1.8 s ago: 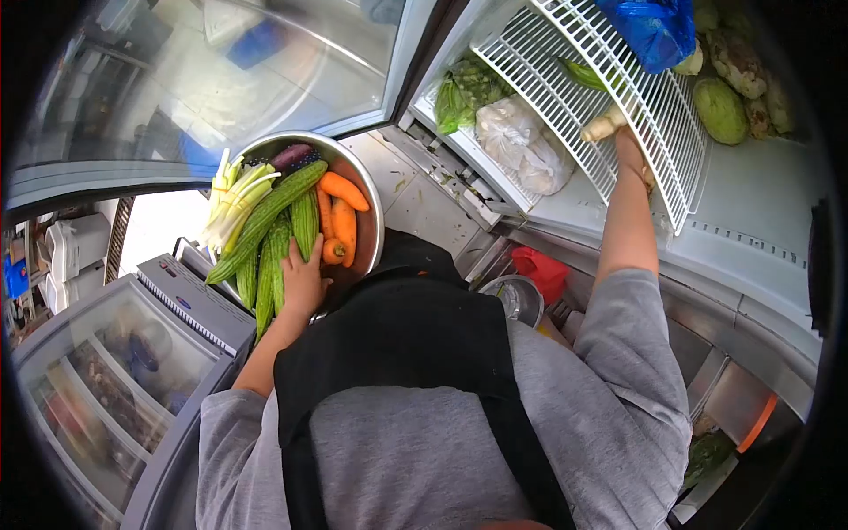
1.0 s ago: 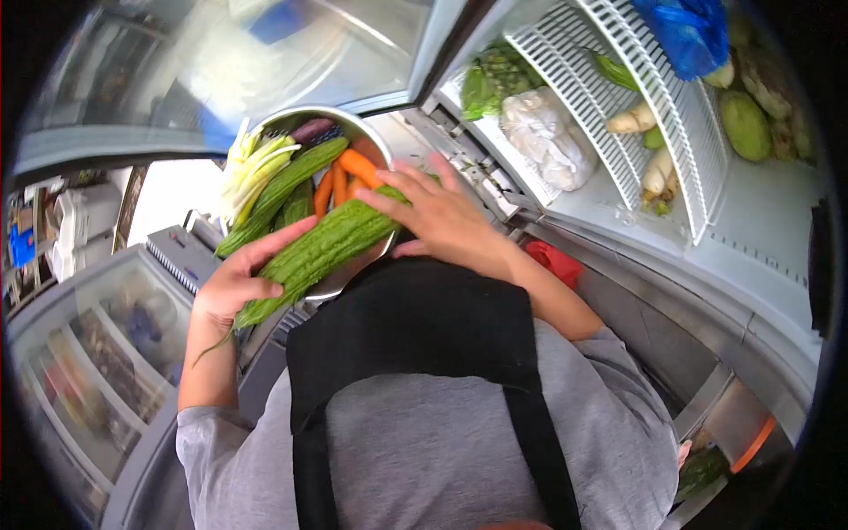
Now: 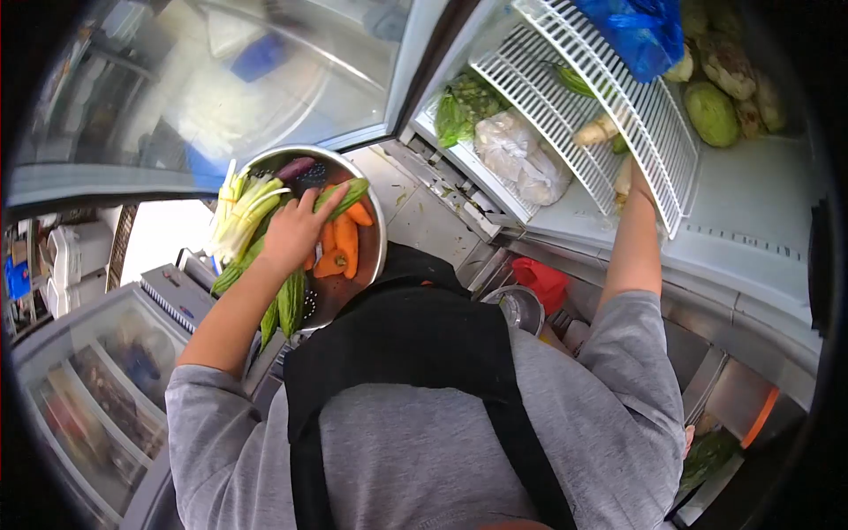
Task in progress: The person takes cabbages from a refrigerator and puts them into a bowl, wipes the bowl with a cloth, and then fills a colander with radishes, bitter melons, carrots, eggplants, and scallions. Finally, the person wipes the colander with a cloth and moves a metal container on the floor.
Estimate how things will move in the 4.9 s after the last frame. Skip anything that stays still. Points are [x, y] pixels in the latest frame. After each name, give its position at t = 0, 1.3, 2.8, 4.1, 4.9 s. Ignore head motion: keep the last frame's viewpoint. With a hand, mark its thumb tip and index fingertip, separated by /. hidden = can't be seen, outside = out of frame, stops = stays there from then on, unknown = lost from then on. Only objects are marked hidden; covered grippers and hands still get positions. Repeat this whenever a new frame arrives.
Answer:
long green bitter melon: [307, 220] [262, 232] [310, 215] hidden hidden
green bitter melon: [269, 318] [269, 318] [269, 318] [250, 270] [291, 268]
white radish: [596, 130] [593, 131] [676, 127] [681, 134] [681, 134]
left hand: [313, 222]/[344, 181] [274, 236]/[266, 206] [313, 197]/[308, 172] [297, 262]/[280, 241] [275, 324]/[270, 263]
right hand: [640, 140]/[649, 138] [618, 118]/[633, 115] [604, 144]/[633, 117] [529, 145]/[539, 124] [333, 277]/[330, 258]

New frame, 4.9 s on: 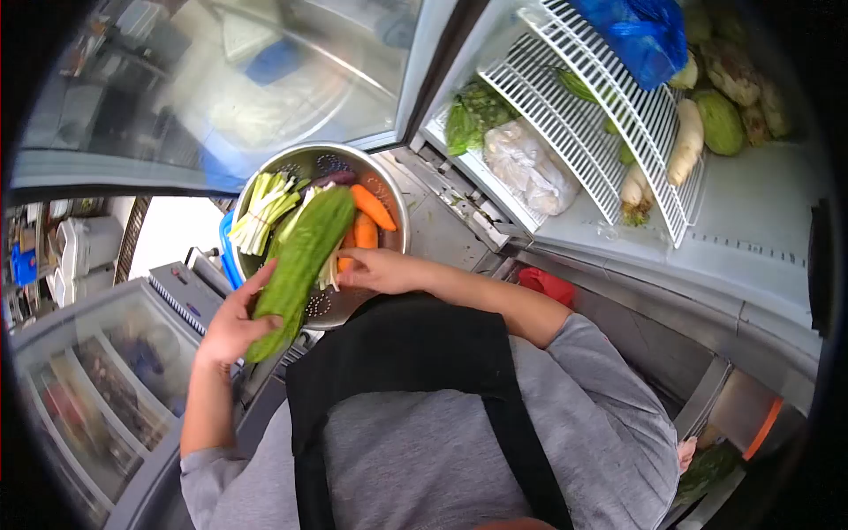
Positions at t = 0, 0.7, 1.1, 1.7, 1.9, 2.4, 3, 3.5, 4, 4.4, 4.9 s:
green bitter melon: [302, 265] [593, 157] hidden hidden hidden hidden hidden hidden hidden hidden hidden
green bitter melon: [291, 242] [283, 245] [283, 239] [260, 264] [261, 258] [505, 206] [614, 197] [623, 194] hidden hidden hidden
green bitter melon: [294, 289] [294, 289] [294, 289] [294, 289] [294, 289] [294, 289] [300, 263] [300, 274] [311, 252] [343, 213] [505, 170]
left hand: [283, 319]/[282, 259] [284, 286]/[261, 254] [280, 273]/[262, 242] [235, 309]/[234, 272] [210, 308]/[229, 257] [441, 258]/[461, 208] [310, 292]/[284, 264] [304, 298]/[282, 261] [301, 294]/[292, 242] [336, 261]/[321, 204] [489, 194]/[474, 161]
right hand: [342, 276]/[340, 259] [602, 133]/[619, 132] [620, 112]/[642, 112] [584, 123]/[609, 114] [464, 185]/[483, 151] [469, 222]/[475, 203] [629, 176]/[632, 171] [626, 164]/[640, 166] [643, 160]/[656, 167] [639, 153]/[648, 156] [488, 216]/[511, 184]

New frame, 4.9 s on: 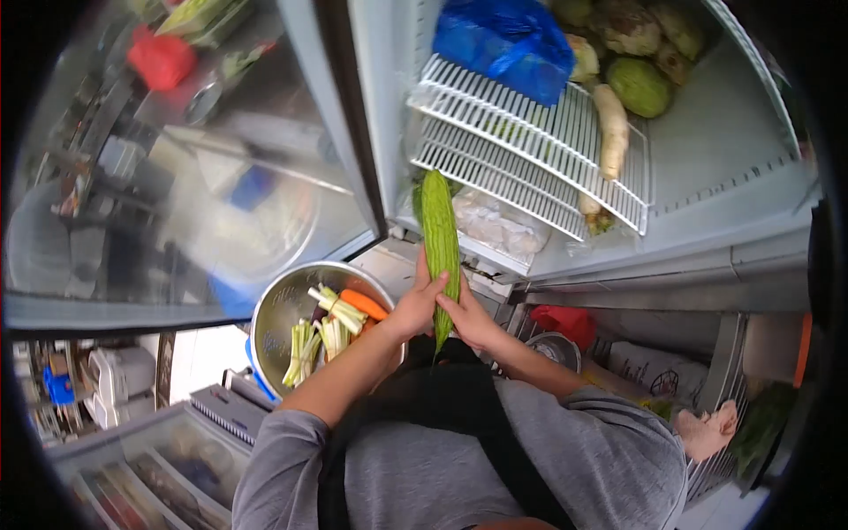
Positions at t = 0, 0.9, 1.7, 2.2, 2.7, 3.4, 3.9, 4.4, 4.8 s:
green bitter melon: [441, 249] [551, 213] [538, 133] hidden hidden hidden hidden hidden hidden
white radish: [612, 130] [612, 130] [612, 130] [604, 120] [579, 241] [591, 205] [592, 197] [603, 199] [606, 184]
left hand: [442, 270]/[426, 244] [326, 338]/[313, 312] [325, 353]/[308, 328] [323, 352]/[308, 329] [312, 365]/[296, 345] [305, 358]/[291, 344] [343, 350]/[320, 326] [344, 352]/[318, 326] [335, 355]/[307, 328]
right hand: [449, 289]/[463, 252] [540, 257]/[568, 237] [509, 142]/[521, 124] [601, 143]/[622, 108] [582, 233]/[582, 224] [592, 200]/[606, 197] [600, 190]/[611, 185] [596, 175]/[601, 172] [605, 169]/[617, 166]

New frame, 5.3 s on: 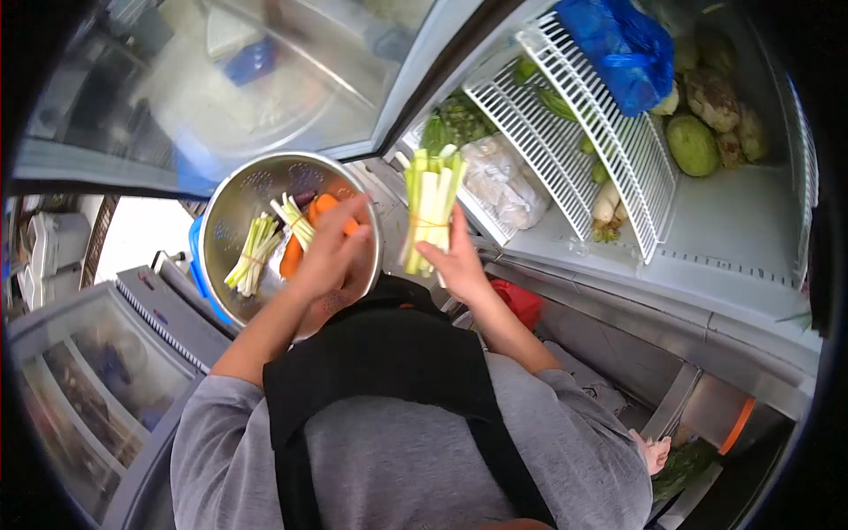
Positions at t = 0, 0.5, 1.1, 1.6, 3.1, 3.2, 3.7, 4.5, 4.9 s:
banded scallion bunch: [429, 215] [589, 205] [536, 149] [572, 146] [574, 142] [569, 154] [677, 184] [662, 186] [662, 186]
banded scallion bunch: [253, 254] [264, 247] [279, 233] [382, 211] [672, 225] stops
small scallion bunch: [295, 221] [295, 221] [295, 221] [295, 221] [295, 221] [295, 221] [299, 224] [724, 215] [680, 203]
left hand: [362, 231]/[362, 195] [269, 250]/[248, 198] [285, 222]/[281, 207] [380, 199]/[391, 185] [282, 251]/[278, 232] [279, 247]/[273, 230] [309, 210]/[306, 211] [431, 199]/[425, 151] [319, 247]/[304, 224]
right hand: [417, 242]/[445, 192] [584, 199]/[584, 196] [537, 154]/[548, 143] [562, 143]/[585, 138] [548, 159]/[561, 138] [558, 179]/[562, 154] [664, 205]/[673, 185] [722, 230]/[736, 210] [598, 179]/[607, 151]

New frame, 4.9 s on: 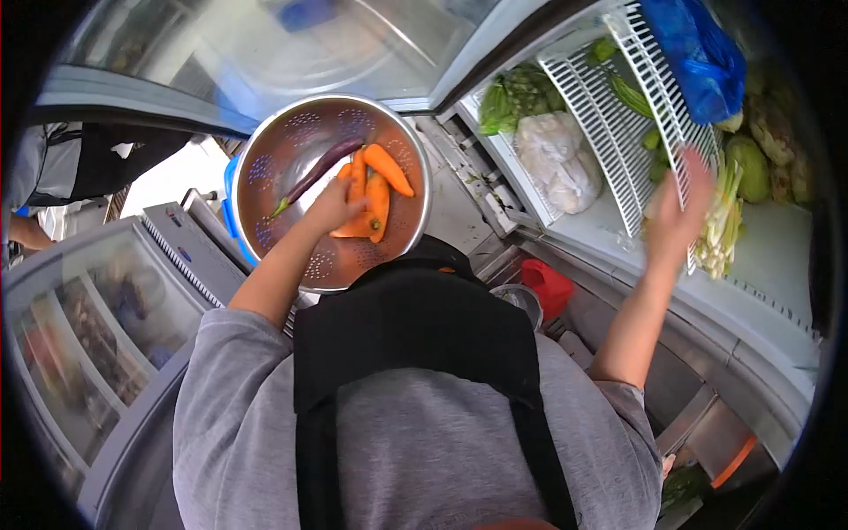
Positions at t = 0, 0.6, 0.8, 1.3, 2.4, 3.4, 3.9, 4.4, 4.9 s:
purple eggplant: [318, 171] [327, 158] [332, 156] [555, 122] hidden hidden hidden hidden hidden
orange carrot: [388, 168] [388, 168] [388, 168] [388, 168] [388, 168] [388, 168] [387, 157] [478, 147] hidden
thick orange carrot: [354, 227] [354, 227] [354, 227] [354, 227] [354, 227] [352, 225] [350, 235] [369, 229] [347, 197]
orange carrot: [342, 180] [342, 180] [342, 180] [342, 180] [342, 180] [342, 180] [343, 194] [345, 210] [347, 226]
left hand: [364, 197]/[351, 171] [316, 178]/[306, 155] [322, 185]/[312, 172] [435, 175]/[436, 144] [326, 204]/[312, 184] [340, 200]/[323, 182] [357, 201]/[366, 200] [374, 227]/[374, 217] [345, 180]/[361, 181]
right hand: [669, 177]/[682, 152] [402, 203]/[395, 190] [414, 207]/[408, 193] [524, 156]/[537, 138] [645, 40]/[638, 28] [628, 90]/[640, 86] [407, 176]/[397, 157] [509, 177]/[496, 160] [626, 39]/[620, 28]

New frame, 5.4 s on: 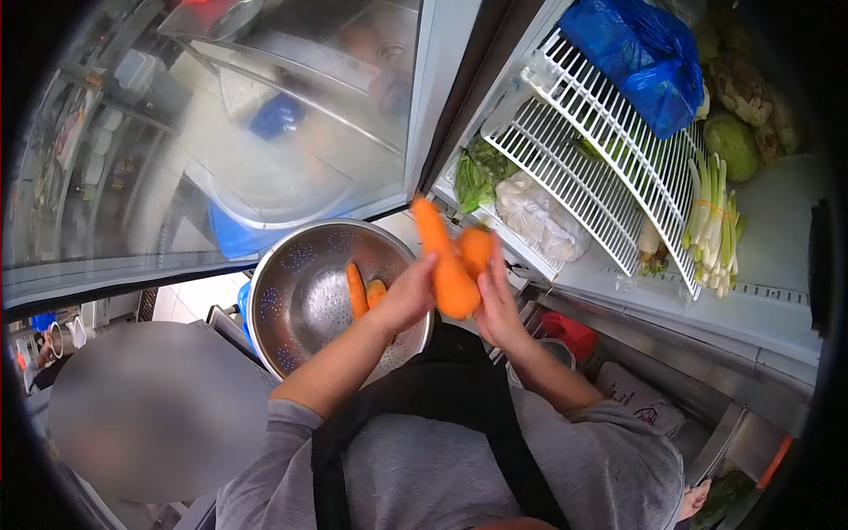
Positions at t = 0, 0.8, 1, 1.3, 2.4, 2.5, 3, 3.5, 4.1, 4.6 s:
steel colander: [339, 307] [339, 307] [339, 307] [339, 307] [339, 307] [339, 307] [339, 307] [339, 307] [341, 308] [357, 296]
thick orange carrot: [445, 262] [453, 249] [474, 225] [531, 189] hidden hidden hidden hidden hidden hidden
slender orange carrot: [356, 290] [356, 290] [356, 290] [356, 290] [381, 282] [404, 274] [456, 249] [533, 198] hidden hidden
stubby orange carrot: [376, 293] [376, 293] [376, 293] [376, 293] [403, 304] [421, 289] hidden hidden hidden hidden
left hand: [430, 251]/[454, 244] [449, 258]/[442, 226] [472, 235]/[467, 205] [486, 259]/[480, 209] [406, 304]/[385, 281] [407, 287]/[406, 271] [464, 262]/[464, 240] [485, 295]/[493, 253] [304, 365]/[293, 360] [323, 369]/[322, 358]
right hand: [481, 269]/[488, 234] [555, 55]/[554, 47] [542, 137]/[543, 127] [526, 194]/[546, 165] [406, 336]/[415, 292] [427, 318]/[441, 277] [596, 124]/[611, 112] [526, 211]/[552, 185] [552, 97]/[560, 92] [473, 359]/[474, 346]

